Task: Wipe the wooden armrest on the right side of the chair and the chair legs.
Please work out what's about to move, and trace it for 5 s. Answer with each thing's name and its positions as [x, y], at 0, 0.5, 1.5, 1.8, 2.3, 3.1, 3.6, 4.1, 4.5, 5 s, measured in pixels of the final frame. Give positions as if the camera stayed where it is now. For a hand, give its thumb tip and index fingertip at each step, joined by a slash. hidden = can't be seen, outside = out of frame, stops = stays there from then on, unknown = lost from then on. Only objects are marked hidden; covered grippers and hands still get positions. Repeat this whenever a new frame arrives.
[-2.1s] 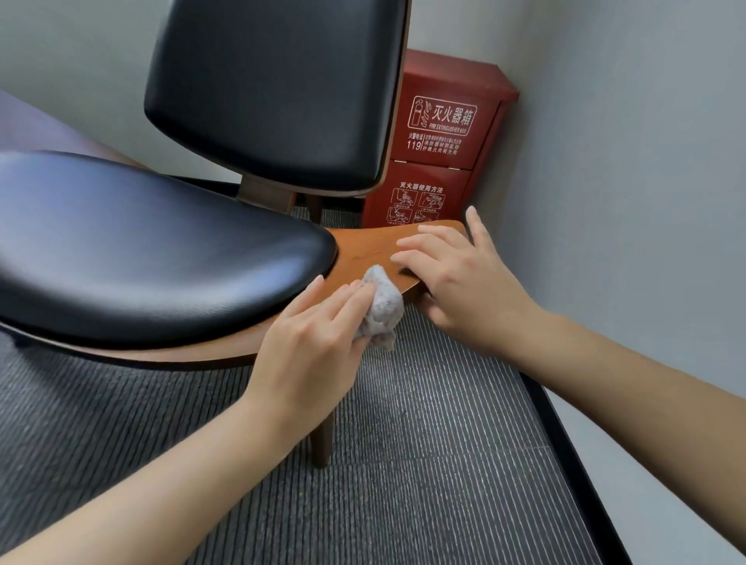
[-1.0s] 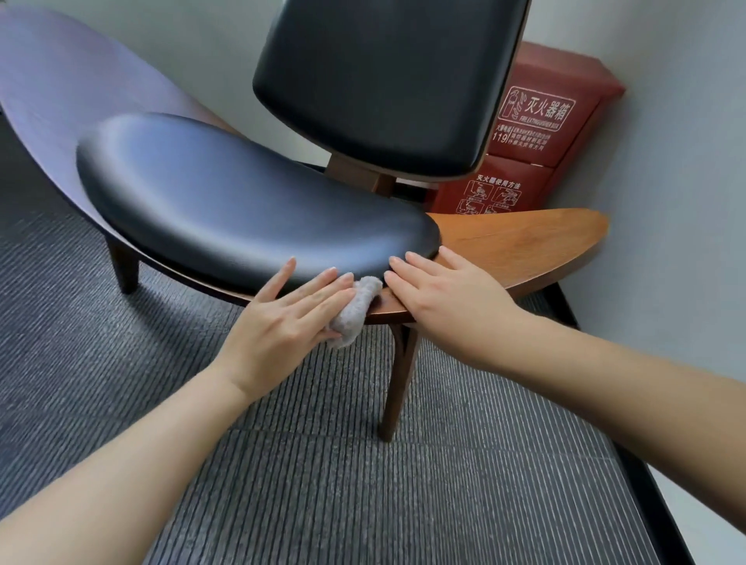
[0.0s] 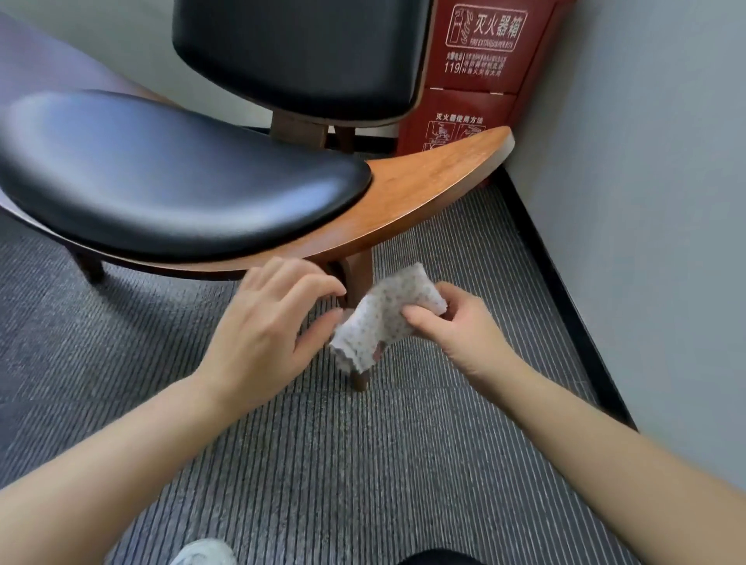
small gray patterned cloth: [382, 315] [373, 262] [353, 279] [354, 285] [357, 290] [359, 379] [356, 300] [361, 363] [360, 369] [247, 334]
left hand: [337, 309]/[336, 285] [310, 258]/[328, 220] [311, 254]/[325, 218] [314, 254]/[325, 219] [323, 250]/[327, 222] [323, 246]/[328, 219] [323, 244]/[330, 218] [322, 243]/[329, 220] [316, 255]/[331, 219] [194, 276]/[219, 277]
right hand: [403, 313]/[411, 316] [370, 274]/[378, 257] [360, 271]/[366, 241] [364, 271]/[364, 250] [366, 273]/[359, 261] [368, 363]/[365, 359] [371, 285]/[365, 276] [370, 353]/[370, 348] [373, 367]/[365, 361] [257, 307]/[238, 299]

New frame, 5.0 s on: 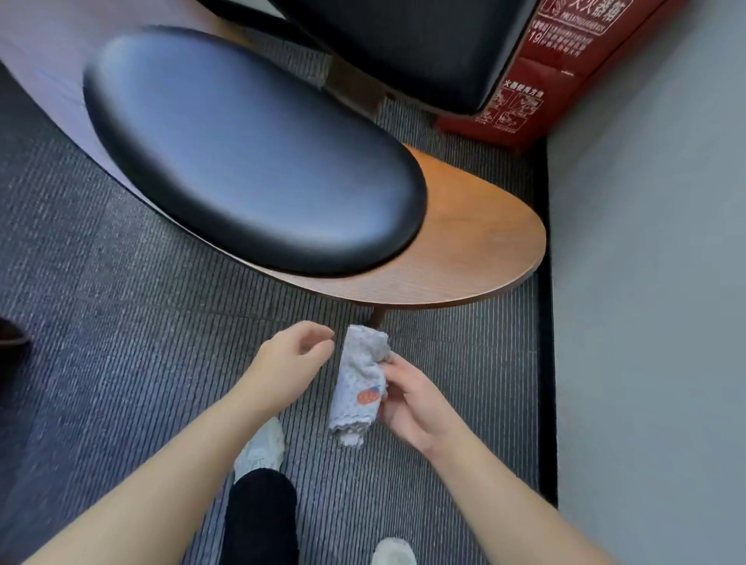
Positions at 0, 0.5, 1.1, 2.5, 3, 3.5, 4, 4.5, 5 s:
small gray patterned cloth: [359, 382] [240, 239] [53, 41] outside [43, 46] [74, 69] [101, 68] [108, 89] [131, 118]
left hand: [330, 342]/[337, 334] [203, 249]/[200, 250] [13, 30]/[45, 42] outside [25, 52]/[38, 52] [63, 76]/[82, 63] [99, 98]/[112, 63] [106, 112]/[122, 86] [123, 156]/[132, 114]
right hand: [365, 368]/[350, 353] [277, 205]/[274, 210] [92, 26]/[91, 27] outside outside outside outside outside/[51, 1] outside

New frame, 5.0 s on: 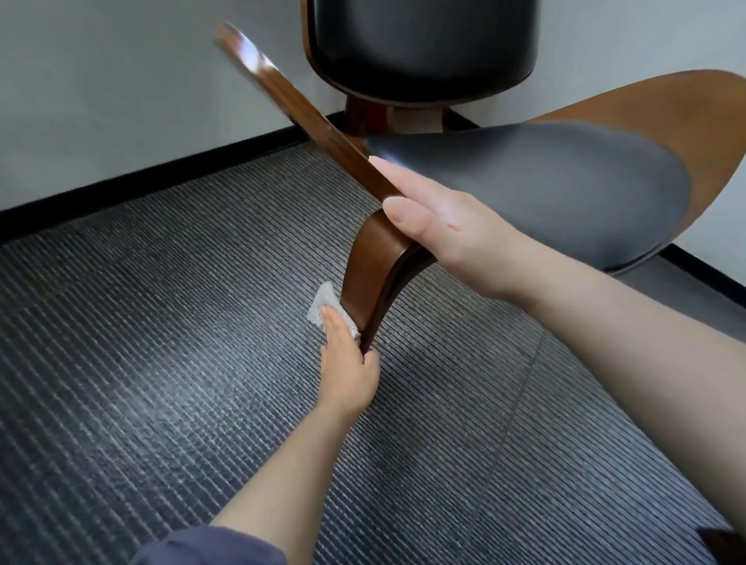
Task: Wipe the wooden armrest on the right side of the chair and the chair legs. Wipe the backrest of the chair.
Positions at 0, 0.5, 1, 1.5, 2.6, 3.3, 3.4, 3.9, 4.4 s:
small gray patterned cloth: [329, 309] [324, 371] [328, 358] [356, 236] [456, 65] outside outside outside outside
left hand: [369, 353]/[323, 305] [360, 399]/[321, 361] [354, 385]/[318, 343] [401, 297]/[368, 227] [389, 13]/[434, 46] outside outside outside outside
right hand: [387, 197]/[370, 159] [388, 196]/[371, 160] [384, 194]/[369, 159] [383, 198]/[374, 163] [510, 210]/[425, 143] outside outside outside outside

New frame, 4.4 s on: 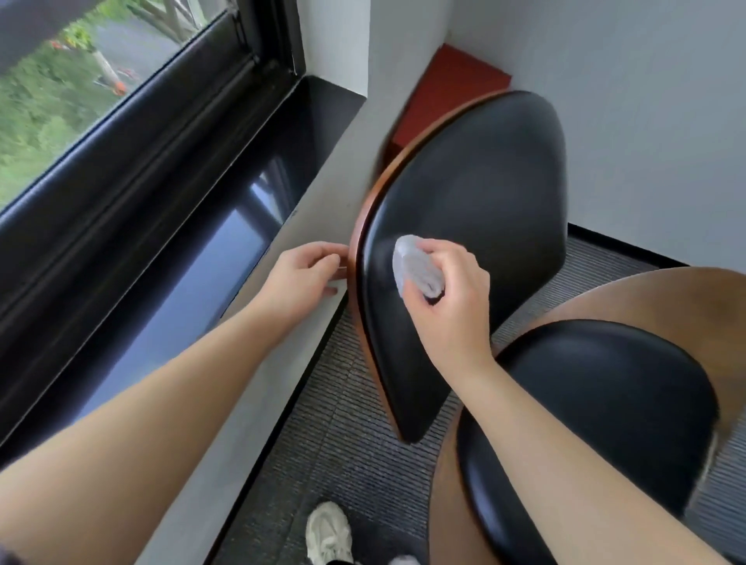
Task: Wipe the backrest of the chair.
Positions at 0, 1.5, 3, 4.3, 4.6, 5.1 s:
small gray patterned cloth: [416, 268] [591, 138] [375, 237] [404, 305] [409, 338] [420, 385]
left hand: [329, 258]/[355, 251] [450, 122]/[449, 99] [389, 162]/[414, 166] [390, 174]/[392, 169] [394, 174]/[392, 146] [397, 173]/[398, 142]
right hand: [412, 274]/[418, 268] [607, 129]/[598, 132] [387, 256]/[377, 220] [399, 316]/[392, 320] [407, 349]/[402, 353] [420, 396]/[413, 398]

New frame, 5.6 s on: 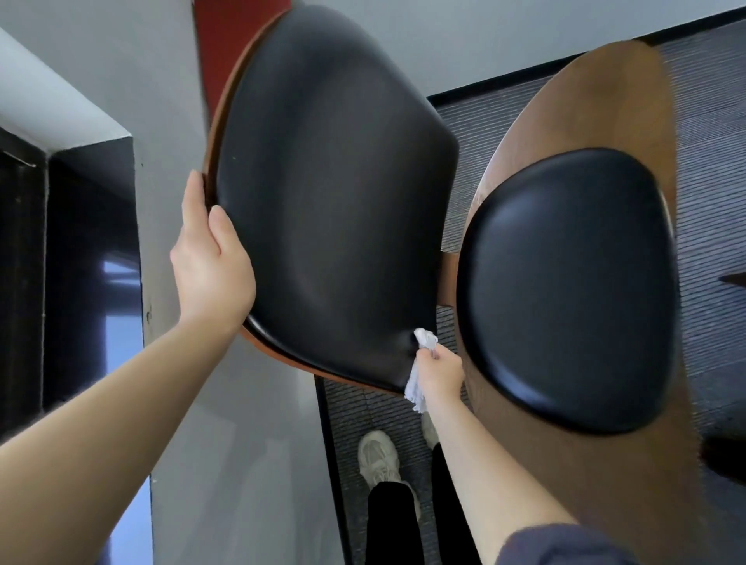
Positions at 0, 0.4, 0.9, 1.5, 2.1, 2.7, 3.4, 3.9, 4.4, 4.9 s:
small gray patterned cloth: [420, 366] [393, 348] [316, 295] [277, 240] [263, 185] [299, 90] [401, 91] [435, 137] [441, 156] [419, 126]
left hand: [209, 208]/[191, 172] [208, 209]/[190, 173] [209, 214]/[193, 176] [206, 213]/[198, 169] [209, 174]/[201, 132] [246, 75]/[231, 43] [288, 39]/outside stops
right hand: [428, 355]/[420, 362] [401, 343]/[406, 359] [322, 303]/[313, 321] [294, 252]/[279, 248] [281, 197]/[254, 167] [312, 96]/[299, 88] [405, 83]/[394, 82] [441, 129]/[432, 128] [453, 132]/[439, 142] [424, 122]/[421, 108]

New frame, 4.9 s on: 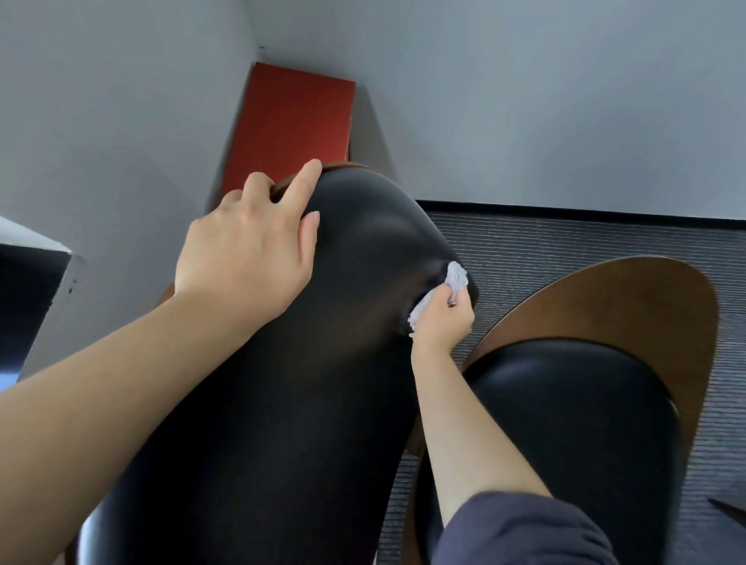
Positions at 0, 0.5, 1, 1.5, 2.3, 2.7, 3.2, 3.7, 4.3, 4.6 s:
small gray patterned cloth: [441, 291] [357, 247] [369, 262] [436, 293] [417, 300] [392, 311] [295, 286] [394, 325] [417, 393] [412, 391]
left hand: [309, 211]/[305, 155] [303, 199]/[307, 148] [298, 203]/[307, 154] [297, 205]/[303, 159] [299, 204]/[307, 156] [278, 214]/[281, 166] [236, 258]/[250, 203] [257, 265]/[251, 202] stops
right hand: [447, 292]/[450, 270] [360, 265]/[357, 238] [369, 281]/[371, 255] [435, 301]/[438, 284] [417, 310]/[417, 289] [392, 314]/[396, 289] [297, 316]/[307, 264] [388, 336]/[400, 307] [422, 376]/[407, 382] [422, 375]/[410, 376]

